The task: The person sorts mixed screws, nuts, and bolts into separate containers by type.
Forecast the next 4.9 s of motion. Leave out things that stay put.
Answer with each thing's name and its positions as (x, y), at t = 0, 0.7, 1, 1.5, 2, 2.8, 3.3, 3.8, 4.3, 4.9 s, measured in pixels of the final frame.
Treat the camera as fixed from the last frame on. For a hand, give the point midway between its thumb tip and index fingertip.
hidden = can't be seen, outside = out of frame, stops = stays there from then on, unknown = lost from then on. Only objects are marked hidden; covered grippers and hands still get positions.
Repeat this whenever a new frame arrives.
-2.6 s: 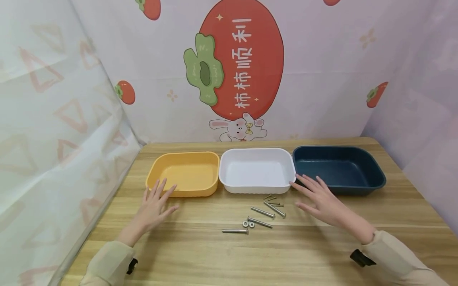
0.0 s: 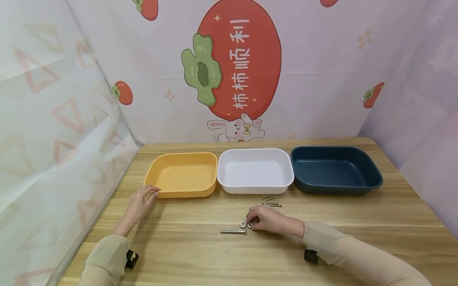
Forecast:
silver hex nut: (249, 226) (245, 218) (239, 210) (229, 199) (220, 191) (211, 184) (206, 181) (202, 188) stops
right hand: (249, 227) (244, 219) (238, 212) (228, 201) (220, 192) (209, 185) (204, 181) (208, 183) (214, 189) (222, 202)

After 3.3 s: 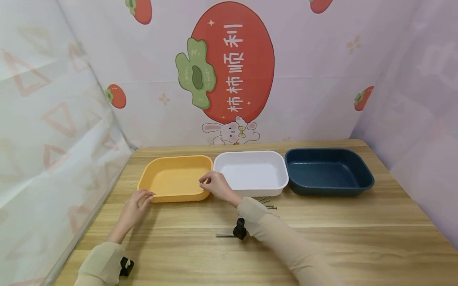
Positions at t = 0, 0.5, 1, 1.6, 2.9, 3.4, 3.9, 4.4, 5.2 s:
right hand: (199, 184) (203, 186) (209, 192) (218, 205) (234, 225) (237, 227) (237, 229) (237, 229) (235, 225)

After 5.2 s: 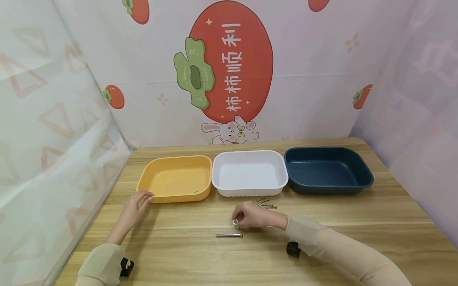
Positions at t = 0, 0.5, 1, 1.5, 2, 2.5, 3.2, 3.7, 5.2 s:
silver hex nut: (235, 222) (229, 215) (224, 206) (218, 200) (213, 194) (208, 189) (204, 185) (202, 184) (195, 186)
left hand: (150, 199) (150, 199) (151, 199) (150, 199) (151, 199) (151, 199) (151, 199) (151, 199) (179, 191)
right hand: (235, 225) (229, 218) (223, 209) (217, 203) (211, 196) (207, 191) (202, 187) (201, 185) (232, 202)

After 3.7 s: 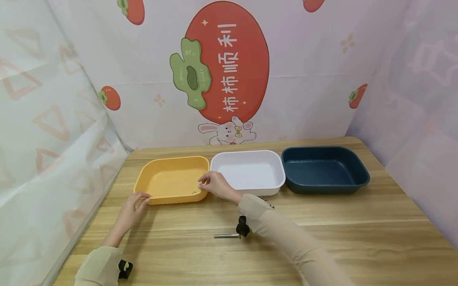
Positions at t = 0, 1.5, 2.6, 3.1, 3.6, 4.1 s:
left hand: (148, 200) (176, 192) (212, 189) (218, 190) stops
right hand: (198, 186) (229, 202) (252, 218) (257, 222) stops

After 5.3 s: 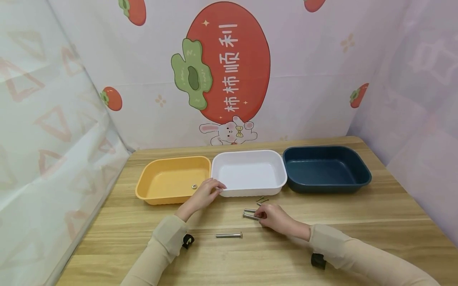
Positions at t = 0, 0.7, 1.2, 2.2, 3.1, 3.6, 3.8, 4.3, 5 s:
long silver bolt: (254, 218) (253, 209) (254, 196) (253, 182) (255, 175) stops
right hand: (258, 219) (258, 212) (259, 199) (260, 184) (257, 186) (252, 194) (250, 198) (244, 210) (239, 223)

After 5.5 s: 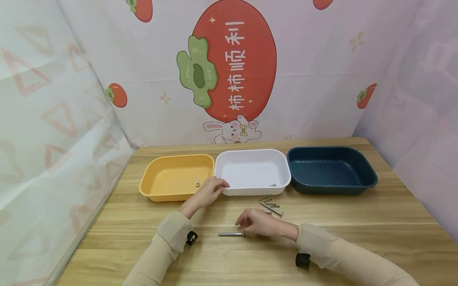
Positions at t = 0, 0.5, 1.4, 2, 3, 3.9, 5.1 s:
long silver bolt: (231, 234) (231, 234) (231, 235) (235, 232) (243, 221) (251, 202) (258, 185)
right hand: (239, 230) (237, 234) (236, 237) (238, 233) (247, 223) (256, 205) (264, 187)

